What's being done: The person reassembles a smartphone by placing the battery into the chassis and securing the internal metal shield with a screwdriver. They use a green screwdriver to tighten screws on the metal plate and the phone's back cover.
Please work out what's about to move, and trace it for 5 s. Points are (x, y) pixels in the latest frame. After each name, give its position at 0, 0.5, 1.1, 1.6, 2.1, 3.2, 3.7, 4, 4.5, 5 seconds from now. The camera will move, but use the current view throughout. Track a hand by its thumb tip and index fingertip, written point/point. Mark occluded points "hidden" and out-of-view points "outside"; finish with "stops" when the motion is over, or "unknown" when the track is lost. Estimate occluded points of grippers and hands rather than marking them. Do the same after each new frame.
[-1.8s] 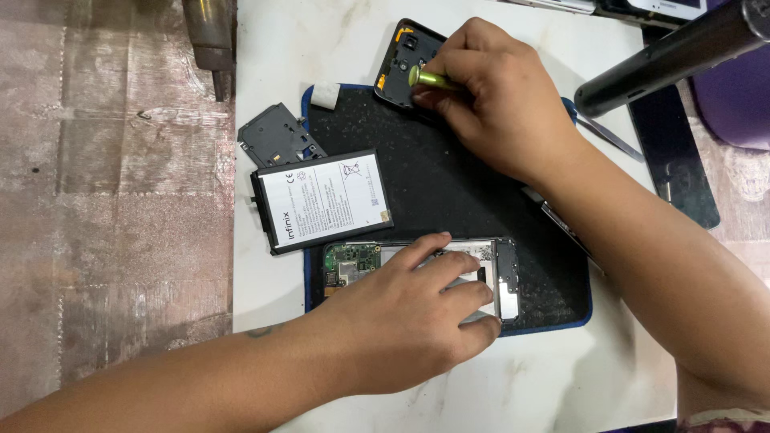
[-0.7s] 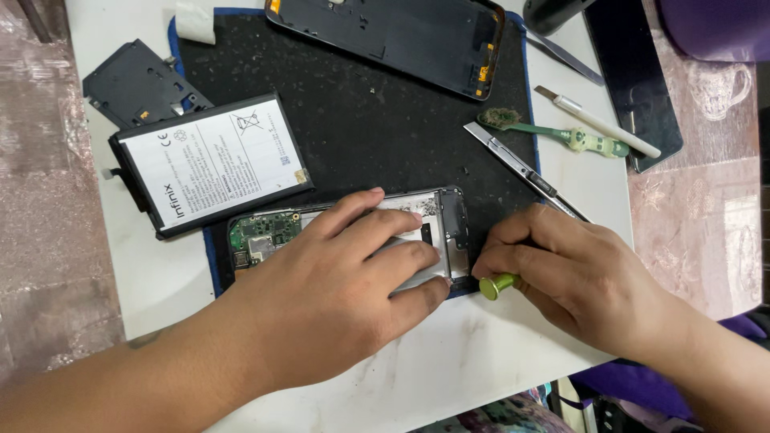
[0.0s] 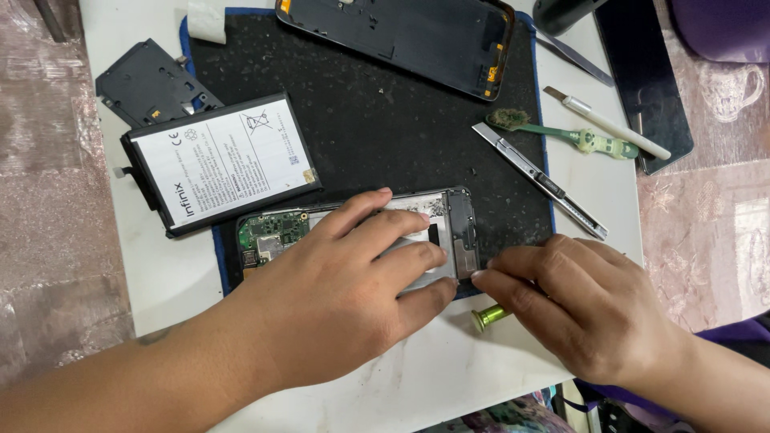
green screwdriver: (499, 312) (674, 273) (599, 269) (593, 277) (571, 309) (555, 292) (563, 307) (557, 300) (558, 303) (565, 334)
right hand: (501, 301)/(490, 269) (706, 295)/(621, 251) (603, 298)/(593, 253) (571, 298)/(588, 262) (539, 354)/(549, 320) (536, 327)/(555, 306) (532, 324)/(549, 313) (537, 318)/(556, 313) (537, 303)/(565, 314) (537, 354)/(553, 342)

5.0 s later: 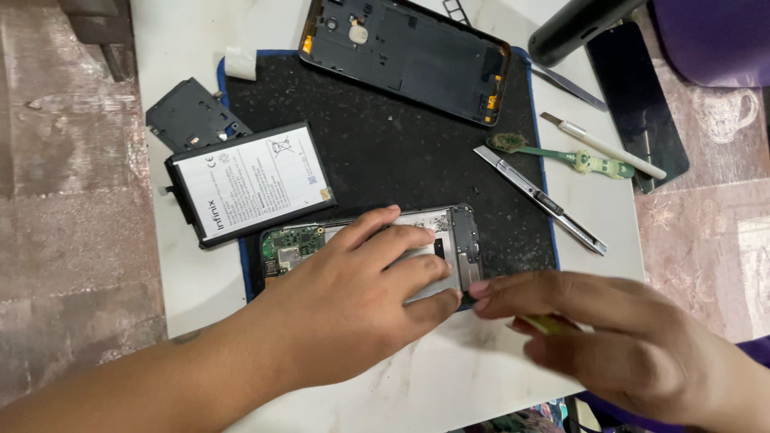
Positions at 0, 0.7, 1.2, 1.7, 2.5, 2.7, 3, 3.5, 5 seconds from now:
green screwdriver: (547, 324) (528, 315) (521, 216) (505, 243) stops
smartphone chassis with circuit board: (369, 261) (369, 261) (379, 260) (386, 284) (408, 267) (399, 257) (388, 252) (388, 250) (393, 272)
black phone screen panel: (636, 106) (636, 106) (636, 106) (636, 106) (668, 97) (734, 93) outside (508, 257) (398, 261)
white-handled craft knife: (604, 146) (604, 146) (604, 146) (604, 146) (604, 146) (605, 139) (624, 159) stops
left hand: (419, 319)/(448, 299) (419, 322)/(452, 301) (410, 328)/(404, 216) (393, 289)/(433, 224) (446, 341)/(460, 320) (424, 323)/(451, 304) (391, 298)/(430, 273) (353, 293)/(383, 151) (390, 329)/(429, 150)
right hand: (531, 352)/(544, 338) (501, 315)/(527, 292) (510, 227)/(515, 174) (635, 146)/(693, 91) (641, 130)/(714, 65) (699, 115)/(729, 97) (693, 201)/(737, 141) (514, 347)/(508, 193) (430, 325)/(433, 245)

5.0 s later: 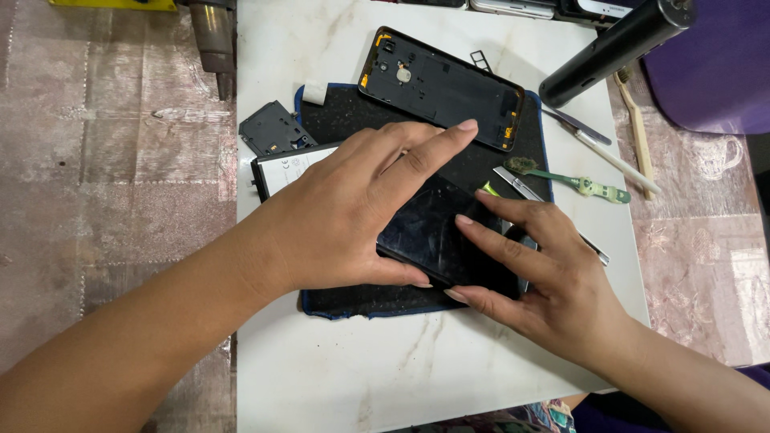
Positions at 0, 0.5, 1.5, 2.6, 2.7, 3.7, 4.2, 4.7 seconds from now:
smartphone chassis with circuit board: (431, 241) (432, 239) (435, 238) (441, 227) (439, 228) (462, 268) (456, 277) (455, 285)
white-labelled Infinix battery: (307, 178) (307, 178) (307, 178) (307, 178) (307, 178) (307, 178) (307, 178) (329, 190)
left hand: (425, 295)/(467, 128) (425, 296)/(461, 201) (427, 283)/(438, 203) (443, 276)/(437, 196) (442, 274)/(436, 196) (475, 366)/(470, 340) (371, 226)/(372, 159) (338, 235)/(349, 140)
right hand: (458, 301)/(463, 225) (453, 309)/(455, 230) (502, 299)/(501, 263) (515, 259)/(492, 226) (513, 258)/(486, 223) (506, 292)/(474, 212) (479, 302)/(454, 222) (479, 312)/(437, 234)

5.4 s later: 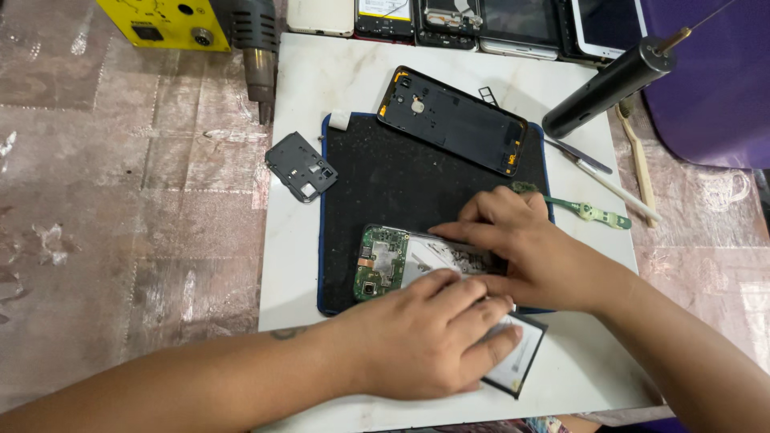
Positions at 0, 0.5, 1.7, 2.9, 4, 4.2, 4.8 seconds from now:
smartphone chassis with circuit board: (439, 271) (428, 266) (422, 277) (417, 266) stops
white-labelled Infinix battery: (487, 343) (472, 306) (453, 280) (445, 274) stops
left hand: (483, 376)/(511, 330) (464, 351)/(491, 298) (403, 323)/(416, 233) (396, 317)/(398, 238) (379, 321)/(379, 259) (379, 317)/(375, 261) (381, 313)/(371, 269)
right hand: (473, 286)/(437, 233) (474, 274)/(475, 244) (490, 329)/(475, 284) (495, 307)/(456, 265) (460, 297)/(409, 260) stops

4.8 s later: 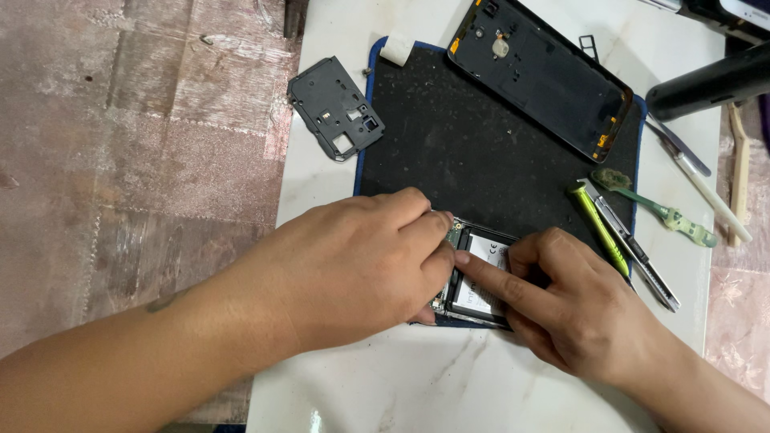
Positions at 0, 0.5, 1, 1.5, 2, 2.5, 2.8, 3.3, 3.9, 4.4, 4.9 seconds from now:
green screwdriver: (604, 235) (604, 235) (604, 235) (604, 235) (604, 235) (604, 235) (598, 227) (700, 222) (644, 234) (637, 238) (568, 279)
smartphone chassis with circuit board: (484, 275) (481, 273) (489, 271) (503, 279) (503, 284) (506, 285) (509, 276) (509, 273) (517, 276) (517, 276) (506, 271)
white-labelled Infinix battery: (499, 280) (497, 278) (549, 278) stops
dark gray motherboard shield plate: (336, 108) (336, 108) (336, 108) (336, 108) (336, 108) (336, 108) (336, 108) (336, 108) (336, 108) (348, 109) (351, 112)
left hand: (428, 325)/(421, 266) (414, 273)/(409, 258) (437, 329)/(435, 257) (448, 332)/(444, 261) (452, 329)/(451, 255) (452, 328)/(490, 224) (459, 327)/(494, 229) (463, 324)/(493, 249) (447, 228)/(464, 110) (366, 171)/(325, 52) (363, 160)/(330, 42)
right hand: (511, 302)/(467, 262) (510, 310)/(463, 259) (531, 292)/(522, 267) (674, 348)/(676, 330) (702, 348)/(707, 331) (643, 282)/(649, 253) (611, 258)/(618, 208) (705, 247)/(733, 229) (632, 232)/(634, 201) (619, 241)/(617, 209) (543, 337)/(535, 245)

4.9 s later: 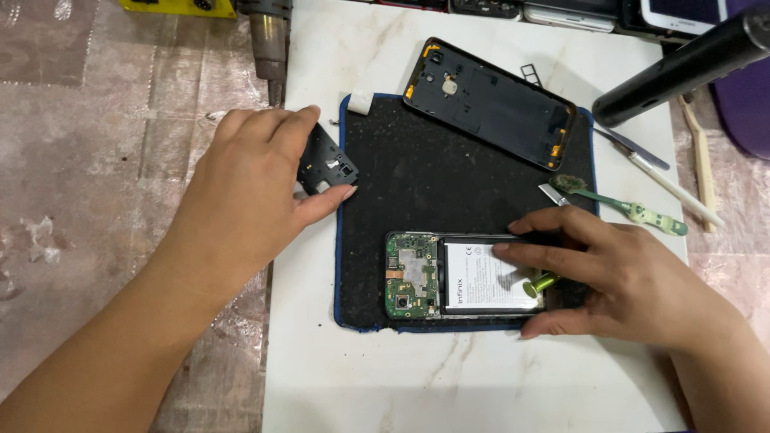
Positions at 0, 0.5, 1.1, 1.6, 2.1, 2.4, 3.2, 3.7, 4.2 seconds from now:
green screwdriver: (546, 281) (561, 277) (571, 265) (570, 270) (568, 272) (566, 271) (526, 340) (512, 360) (499, 367)
smartphone chassis with circuit board: (474, 277) (483, 273) (493, 265) (488, 265) stops
dark gray motherboard shield plate: (322, 162) (350, 162) (379, 229) (404, 256) (427, 268) (438, 269) (433, 270) (436, 270) (430, 264)
left hand: (344, 199)/(305, 112) (372, 208)/(347, 100) (395, 279)/(405, 173) (410, 306)/(431, 207) (434, 322)/(449, 221) (442, 326)/(459, 225) (440, 338)/(446, 225) (402, 350)/(417, 274) (391, 326)/(412, 269)
right hand: (527, 338)/(505, 253) (535, 318)/(517, 248) (550, 310)/(532, 237) (543, 312)/(527, 240) (544, 314)/(526, 242) (542, 315)/(524, 246) (518, 356)/(461, 298) (510, 371)/(442, 305) (464, 367)/(430, 306)

